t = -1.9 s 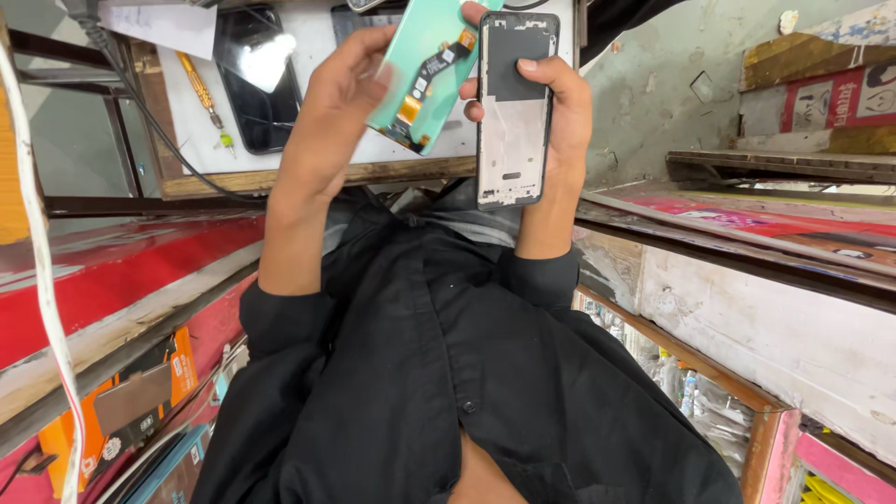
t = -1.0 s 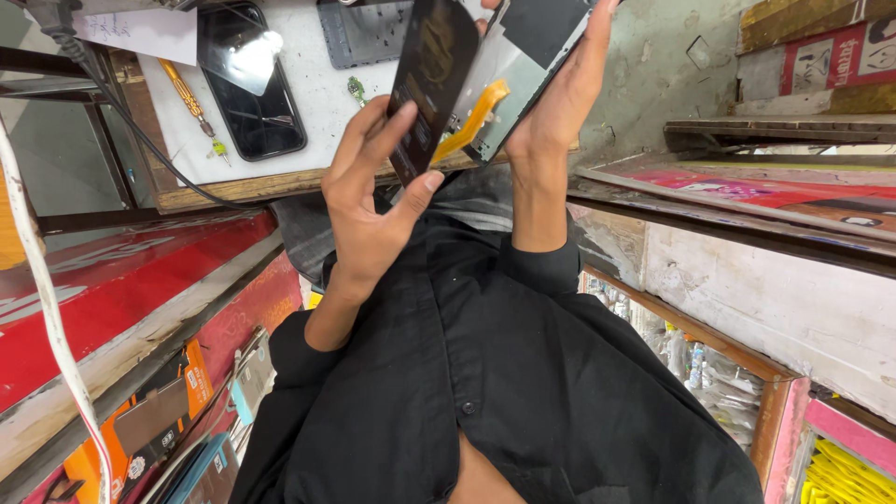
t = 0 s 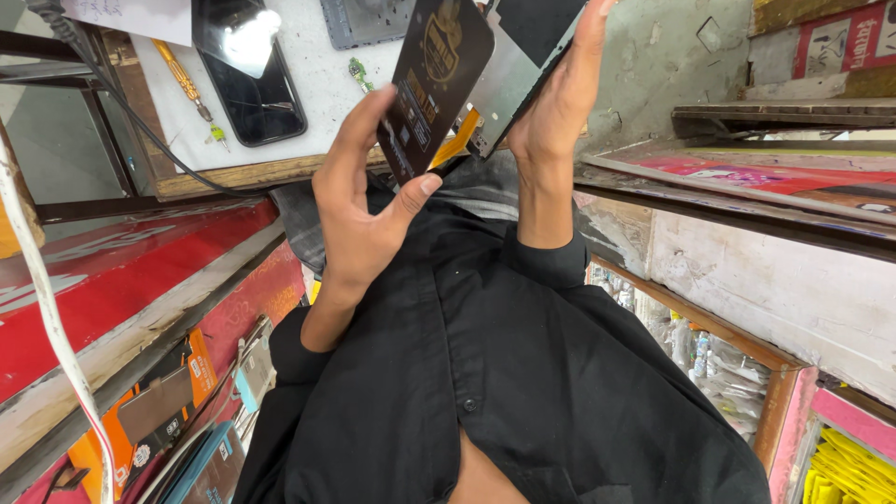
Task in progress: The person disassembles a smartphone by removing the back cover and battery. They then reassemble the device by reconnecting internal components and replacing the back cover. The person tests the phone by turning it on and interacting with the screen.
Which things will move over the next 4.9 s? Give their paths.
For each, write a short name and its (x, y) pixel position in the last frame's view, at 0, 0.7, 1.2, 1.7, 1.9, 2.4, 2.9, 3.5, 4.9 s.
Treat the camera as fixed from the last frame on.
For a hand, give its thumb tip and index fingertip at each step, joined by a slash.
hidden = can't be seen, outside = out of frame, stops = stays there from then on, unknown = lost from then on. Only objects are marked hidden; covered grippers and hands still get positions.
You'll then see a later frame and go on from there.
phone display panel with green backing: (431, 84) (317, 137) (345, 132) (376, 151) (407, 146) (422, 135) (382, 119) (371, 156) (381, 211)
black phone chassis with motherboard: (524, 59) (526, 66) (522, 75) (519, 85) (524, 85) (511, 98) (499, 113) (488, 116) (484, 126)
left hand: (441, 179)/(384, 99) (421, 194)/(322, 101) (428, 208)/(352, 110) (455, 198)/(363, 107) (456, 204)/(373, 117) (462, 205)/(384, 110) (454, 211)/(372, 108) (450, 210)/(361, 106) (458, 220)/(355, 135)
right hand: (608, 23)/outside (616, 57)/(561, 16) (629, 52)/(526, 26) (610, 109)/(575, 15) (601, 123)/(586, 21) (589, 156)/(560, 6) (573, 187)/(525, 15) (557, 201)/(502, 26) (555, 211)/(498, 41)

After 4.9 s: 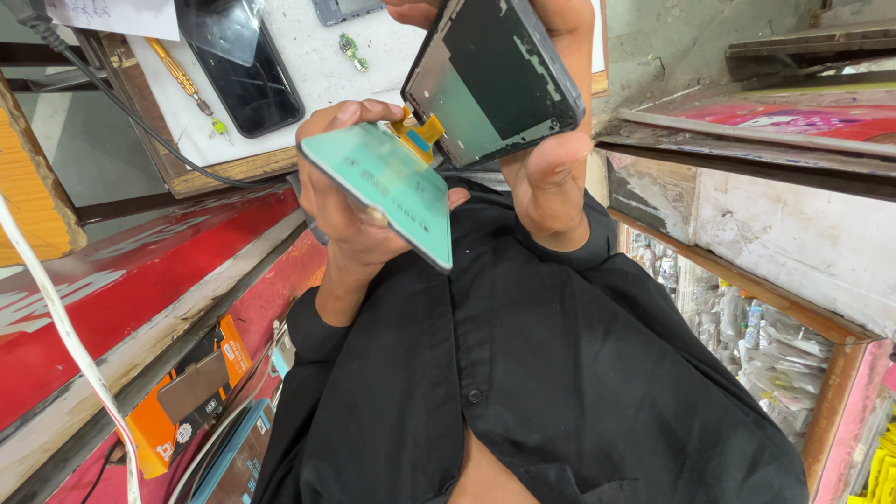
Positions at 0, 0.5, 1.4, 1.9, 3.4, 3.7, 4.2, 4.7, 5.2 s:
phone display panel with green backing: (386, 188) (429, 193) (408, 201) (400, 161) (509, 51) (497, 54) (469, 31) hidden hidden
black phone chassis with motherboard: (490, 81) (486, 76) (481, 72) (474, 84) (514, 57) (500, 59) (472, 33) (433, 19) (441, 41)
left hand: (475, 192)/(348, 103) (474, 188)/(370, 115) (481, 190)/(366, 113) (472, 166)/(363, 83) (462, 159)/(447, 81) (464, 169)/(468, 125) (434, 122)/(438, 95) (341, 73)/(330, 75) (351, 100)/(356, 94)
right hand: (580, 182)/outside (580, 183)/outside (574, 204)/outside (572, 202)/outside (575, 3)/outside outside outside outside outside

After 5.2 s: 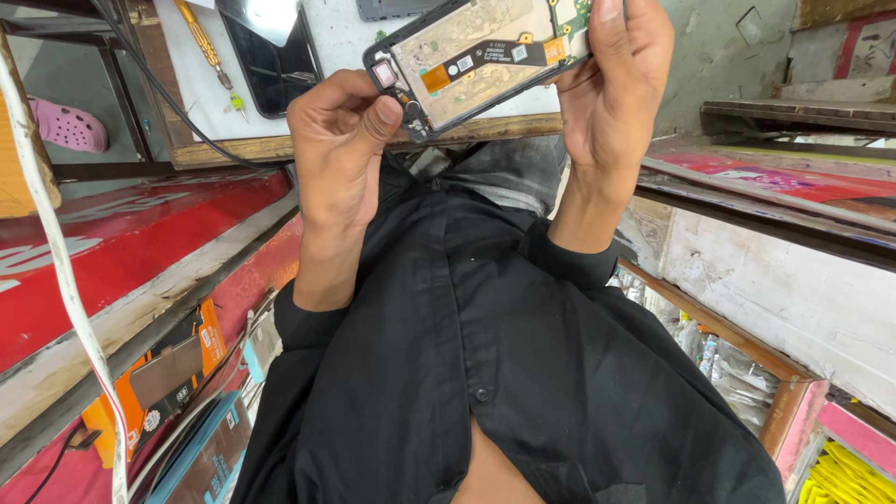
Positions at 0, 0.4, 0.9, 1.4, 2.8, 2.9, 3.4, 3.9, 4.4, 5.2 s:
black phone chassis with motherboard: (483, 59) (493, 50) (653, 26) (493, 73) (491, 78) (491, 80) (486, 80) (489, 81) stops
left hand: (391, 102)/(394, 97) (417, 77)/(395, 49) (357, 26)/(355, 15) (495, 116)/(500, 79) (500, 124)/(505, 97) (497, 126)/(506, 97) (494, 126)/(502, 97) (497, 126)/(503, 97) (501, 128)/(504, 102) (500, 130)/(504, 106)
right hand: (616, 4)/outside (606, 17)/(581, 3) (771, 4)/(760, 1) (544, 46)/(534, 35) (550, 68)/(546, 21) (549, 71)/(546, 18) (544, 79)/(541, 27) (527, 98)/(542, 33) stops

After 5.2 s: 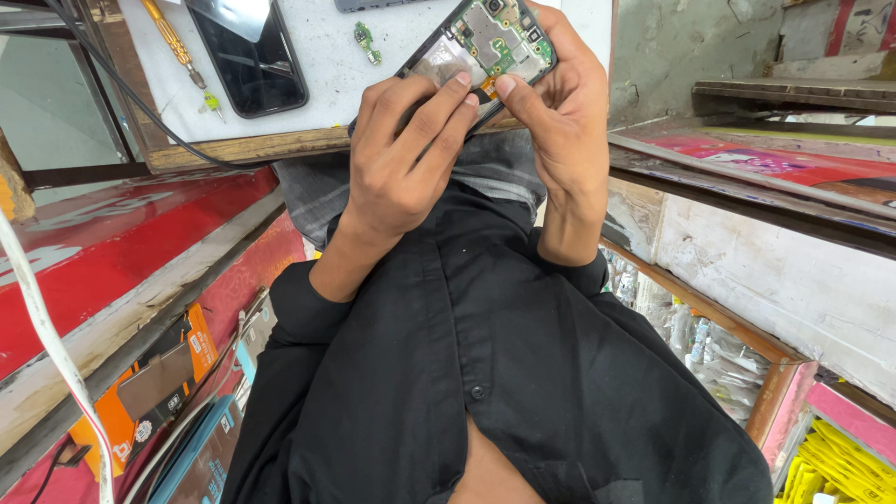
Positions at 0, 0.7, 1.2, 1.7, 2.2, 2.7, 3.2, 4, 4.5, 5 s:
black phone chassis with motherboard: (456, 70) (457, 74) (459, 81) (452, 77) (453, 76) (450, 78) (451, 77) (457, 87) (472, 73) (475, 73)
left hand: (467, 116)/(468, 91) (471, 116)/(473, 98) (468, 122)/(474, 101) (462, 127)/(474, 98) (458, 123)/(477, 103) (472, 125)/(472, 97) (475, 127)/(471, 99) (477, 135)/(480, 108) (426, 126)/(430, 107) (448, 121)/(452, 116)
right hand: (496, 82)/(512, 14) (498, 90)/(511, 15) (498, 92)/(512, 15) (511, 76)/(511, 17) (516, 75)/(513, 14) (510, 83)/(511, 16) (496, 101)/(510, 20) (501, 101)/(518, 35) (527, 69)/outside (541, 79)/(583, 31)

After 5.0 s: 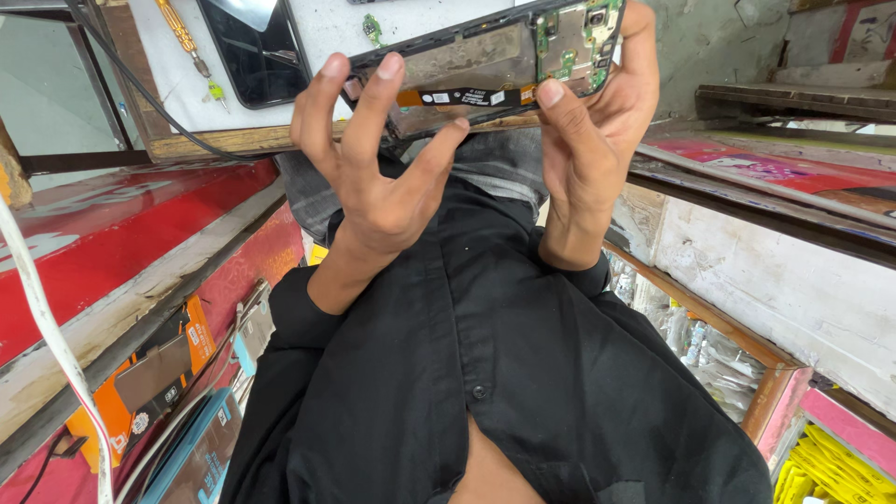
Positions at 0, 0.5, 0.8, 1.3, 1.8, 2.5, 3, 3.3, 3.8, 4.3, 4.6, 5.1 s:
black phone chassis with motherboard: (479, 73) (463, 63) (462, 64) (460, 60) (470, 58) (553, 32) (553, 31) (509, 80) (561, 84) (536, 81) (518, 89) (508, 90)
small green circuit board: (372, 29) (372, 29) (372, 29) (372, 29) (372, 29) (372, 29) (372, 29) (377, 36) (383, 43) (385, 18) (444, 65) (446, 55)
left hand: (450, 120)/(455, 115) (463, 115)/(484, 101) (477, 118)/(497, 101) (477, 120)/(509, 97) (445, 129)/(478, 107) (389, 120)/(343, 23) (429, 86)/(427, 33) (417, 34)/(426, 5) (396, 61)/(368, 23) (366, 28)/(376, 23) (423, 50)/(426, 33) (436, 44)/(441, 38)
right hand: (546, 80)/(589, 33) (527, 84)/(570, 37) (528, 80)/(571, 37) (550, 80)/(581, 9) (544, 96)/outside (599, 66)/outside (596, 83)/outside (655, 76)/(545, 49) (618, 81)/(540, 62) (596, 78)/(507, 53) (586, 87)/(486, 47) (582, 77)/(474, 61)

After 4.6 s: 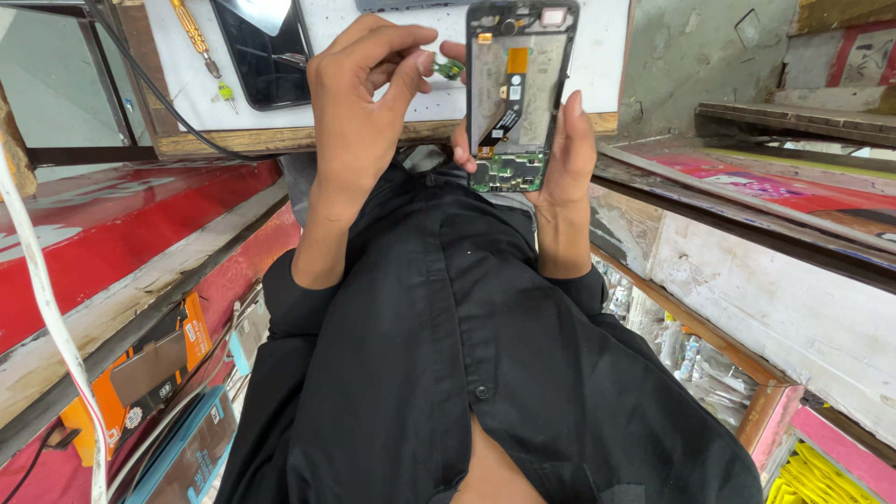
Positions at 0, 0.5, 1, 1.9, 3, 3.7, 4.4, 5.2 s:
black phone chassis with motherboard: (518, 95) (508, 96) (508, 101) (536, 112) (520, 125) (512, 131) (512, 134) (501, 177)
small green circuit board: (447, 69) (449, 59) (427, 48) (489, 96) (471, 44) (499, 59) (504, 76) (503, 120)
left hand: (426, 54)/(429, 37) (439, 48)/(445, 42) (439, 48)/(437, 34) (446, 101)/(457, 102) (441, 67)/(437, 33) (474, 63)/(469, 37) (470, 62)/(477, 29) (479, 118)/(485, 96)
right hand: (585, 96)/(488, 54) (580, 86)/(475, 66) (589, 82)/(471, 75) (605, 84)/(491, 96) (594, 110)/(462, 108) (584, 121)/(452, 110) (579, 128)/(456, 113) (513, 131)/(491, 127)

